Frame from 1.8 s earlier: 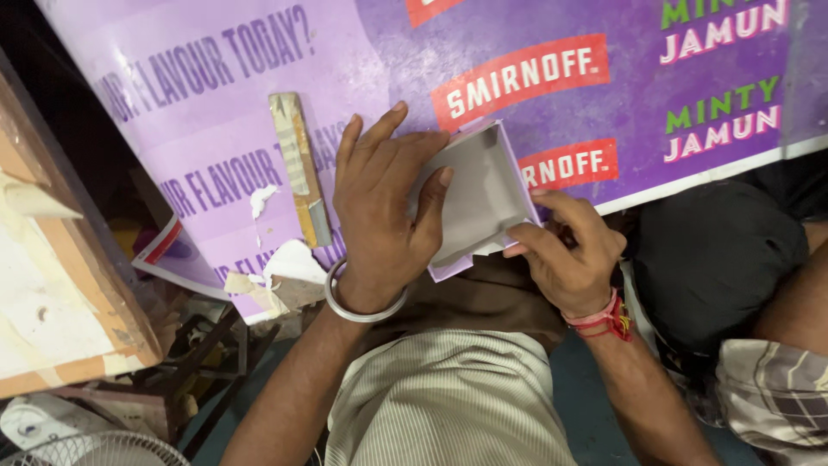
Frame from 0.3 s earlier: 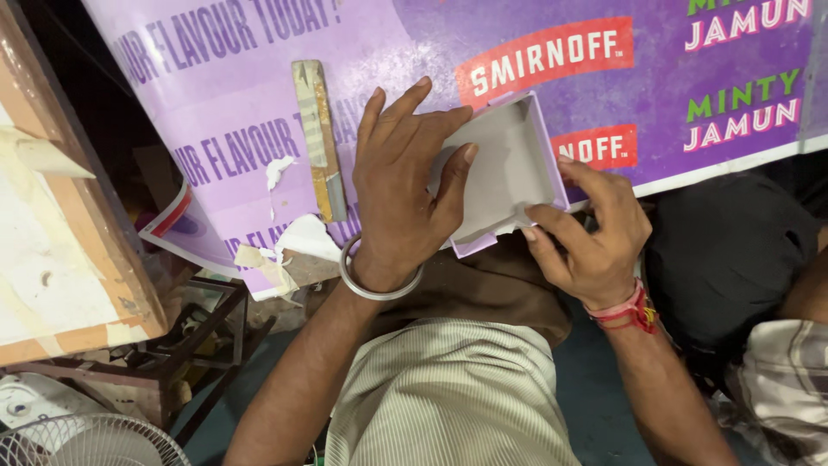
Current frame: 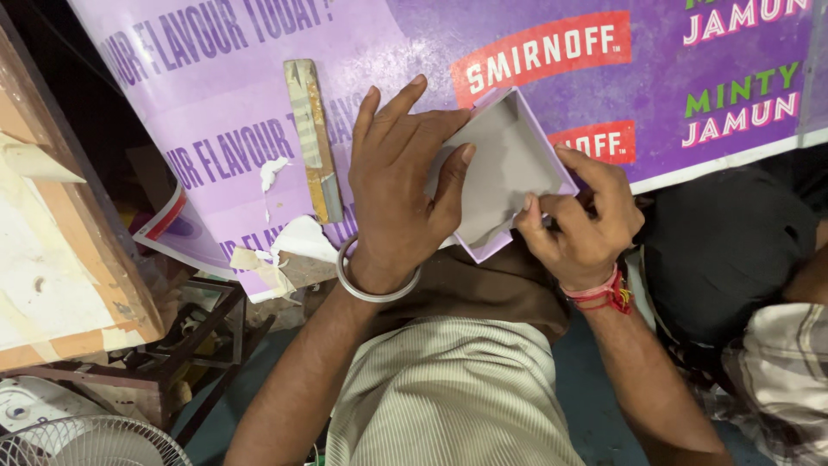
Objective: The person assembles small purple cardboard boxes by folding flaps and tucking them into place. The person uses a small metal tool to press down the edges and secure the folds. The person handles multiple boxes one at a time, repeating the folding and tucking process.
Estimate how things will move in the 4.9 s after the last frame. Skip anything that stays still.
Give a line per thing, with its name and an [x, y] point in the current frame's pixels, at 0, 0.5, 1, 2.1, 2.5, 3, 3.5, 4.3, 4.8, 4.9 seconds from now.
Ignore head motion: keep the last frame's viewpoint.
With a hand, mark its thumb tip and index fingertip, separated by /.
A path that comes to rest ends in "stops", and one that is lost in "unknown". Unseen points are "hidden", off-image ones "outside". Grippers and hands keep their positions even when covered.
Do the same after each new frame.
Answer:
small purple cardboard box: [501, 173] [514, 177] [512, 176] [514, 177] [504, 164] [491, 149] [459, 119] [398, 129] [429, 198] [443, 194]
flat metal tool with taped handle: [312, 142] [312, 142] [312, 142] [312, 142] [312, 142] [324, 152] [405, 154] [365, 162] [371, 164] [373, 163]
left hand: [465, 147]/[465, 114] [470, 153]/[472, 123] [466, 148]/[466, 122] [469, 149]/[467, 121] [419, 125]/[405, 90] [337, 129]/[325, 79] [403, 171]/[428, 136] [364, 175]/[360, 166] [377, 172]/[359, 164] [380, 167]/[362, 161]
right hand: [526, 194]/[547, 200] [576, 174]/[589, 148] [569, 209]/[564, 209] [543, 205]/[536, 210] [543, 197]/[565, 168] [546, 166]/[604, 109] [494, 116]/[517, 58] [405, 153]/[418, 59] [450, 208]/[454, 181] [468, 219]/[475, 214]

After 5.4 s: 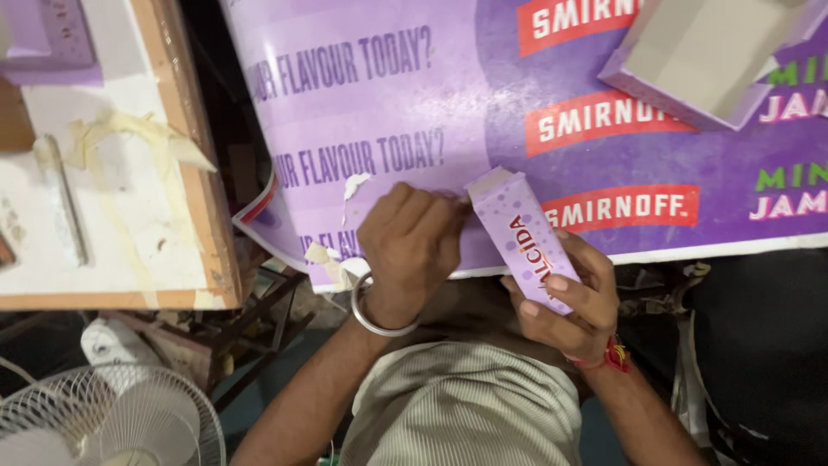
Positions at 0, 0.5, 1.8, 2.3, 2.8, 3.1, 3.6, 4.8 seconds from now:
small purple cardboard box: [524, 241] [524, 234] [521, 226] [512, 237] [508, 234] [508, 232] [514, 233] [525, 197]
flat metal tool with taped handle: [462, 203] hidden [459, 199] [443, 367] [426, 418] [425, 422] [432, 200] [516, 230]
left hand: [462, 215]/[457, 222] [452, 216]/[456, 214] [453, 227]/[475, 202] [429, 386]/[472, 328] [401, 448]/[479, 369] [400, 442]/[468, 365] [426, 223]/[433, 198] [505, 247]/[512, 236]
right hand: [508, 273]/[526, 302] [522, 267]/[541, 287] [514, 284]/[532, 277] [515, 296]/[531, 287] [503, 264]/[525, 281] [504, 263]/[523, 280] [510, 272]/[533, 276] [580, 228]/[588, 202]

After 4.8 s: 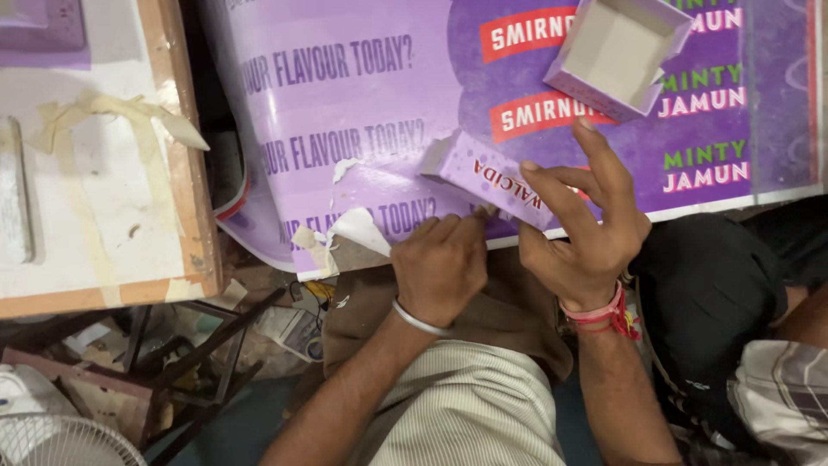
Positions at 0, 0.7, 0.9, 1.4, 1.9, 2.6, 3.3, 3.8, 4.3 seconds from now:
small purple cardboard box: [492, 179] [533, 197] [523, 218] [530, 214] [524, 208] [520, 203] [513, 192] [503, 183] [513, 190]
flat metal tool with taped handle: [484, 214] [453, 200] [446, 219] [466, 197] [461, 198] [456, 220] [472, 196] [436, 190] [443, 189]
left hand: [475, 232]/[480, 221] [457, 202]/[458, 185] [451, 213]/[451, 208] [457, 206]/[458, 201] [459, 209]/[459, 205] [464, 211]/[465, 204] [461, 208]/[468, 187] [449, 190]/[448, 173] [470, 222]/[479, 209]
right hand: [537, 205]/[544, 174] [519, 214]/[570, 182] [518, 208]/[558, 180] [522, 208]/[538, 188] [507, 214]/[527, 192] [503, 204]/[532, 183] [500, 203]/[532, 183] [493, 195]/[524, 181] [504, 219]/[508, 203]

